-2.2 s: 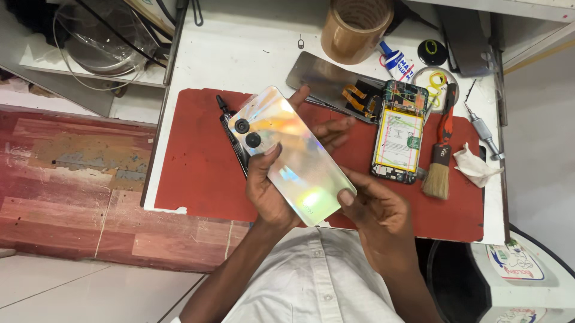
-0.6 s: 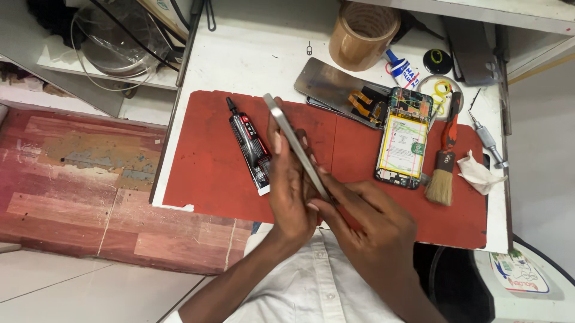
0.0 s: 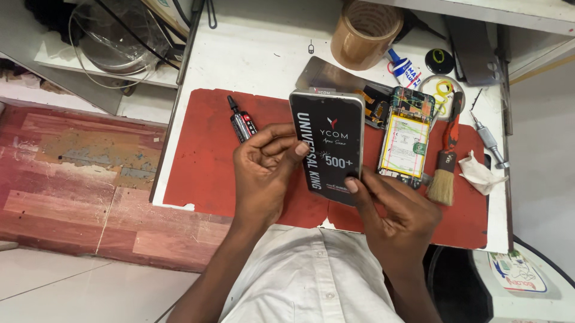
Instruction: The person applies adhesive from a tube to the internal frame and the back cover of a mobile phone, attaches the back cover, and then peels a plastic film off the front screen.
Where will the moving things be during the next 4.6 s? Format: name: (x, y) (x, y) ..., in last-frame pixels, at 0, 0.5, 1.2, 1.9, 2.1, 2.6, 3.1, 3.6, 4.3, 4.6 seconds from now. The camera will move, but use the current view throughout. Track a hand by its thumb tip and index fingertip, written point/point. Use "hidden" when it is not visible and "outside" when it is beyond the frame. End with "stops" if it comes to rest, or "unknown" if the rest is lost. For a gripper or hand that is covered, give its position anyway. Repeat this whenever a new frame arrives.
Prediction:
iridescent silver smartphone: (329, 147) (332, 164) (319, 213) (319, 201) (316, 197) (300, 170) (290, 162) (290, 158) (287, 174) (287, 176)
clear printed plastic screen film: (328, 149) (331, 171) hidden hidden hidden hidden hidden hidden hidden hidden
left hand: (305, 143)/(303, 126) (302, 159)/(300, 148) (306, 189)/(309, 176) (297, 175)/(304, 171) (303, 171)/(305, 170) (295, 167)/(302, 152) (300, 145)/(285, 129) (316, 161)/(289, 128) (334, 199)/(319, 188) (330, 198)/(314, 190)
right hand: (354, 181)/(361, 165) (358, 190)/(373, 180) (381, 201)/(371, 190) (355, 203)/(366, 206) (355, 204)/(367, 205) (318, 212)/(327, 205) (332, 203)/(332, 190) (325, 213)/(327, 190) (331, 211)/(342, 158) (327, 212)/(338, 160)

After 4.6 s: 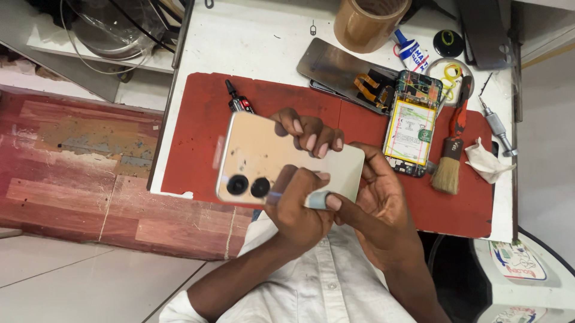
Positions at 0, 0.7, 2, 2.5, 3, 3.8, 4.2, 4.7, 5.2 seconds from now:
iridescent silver smartphone: (290, 162) (282, 146) (311, 140) (310, 147) (298, 157) (304, 133) (321, 157) (334, 177) (310, 146)
clear printed plastic screen film: hidden hidden hidden hidden hidden hidden (322, 157) (335, 177) (314, 195)
left hand: (335, 185)/(318, 177) (308, 147)/(286, 116) (333, 139)/(337, 99) (319, 134)/(322, 122) (337, 152)/(333, 139) (361, 149)/(265, 99) (322, 155)/(342, 137) (310, 146)/(360, 149) (273, 116)/(331, 109)
right hand: (331, 199)/(343, 146) (310, 231)/(317, 181) (331, 197)/(352, 148) (331, 202)/(360, 163) (366, 185)/(358, 163) (344, 192)/(349, 179) (372, 162)/(366, 135) (371, 129)/(375, 115) (347, 232)/(348, 228)

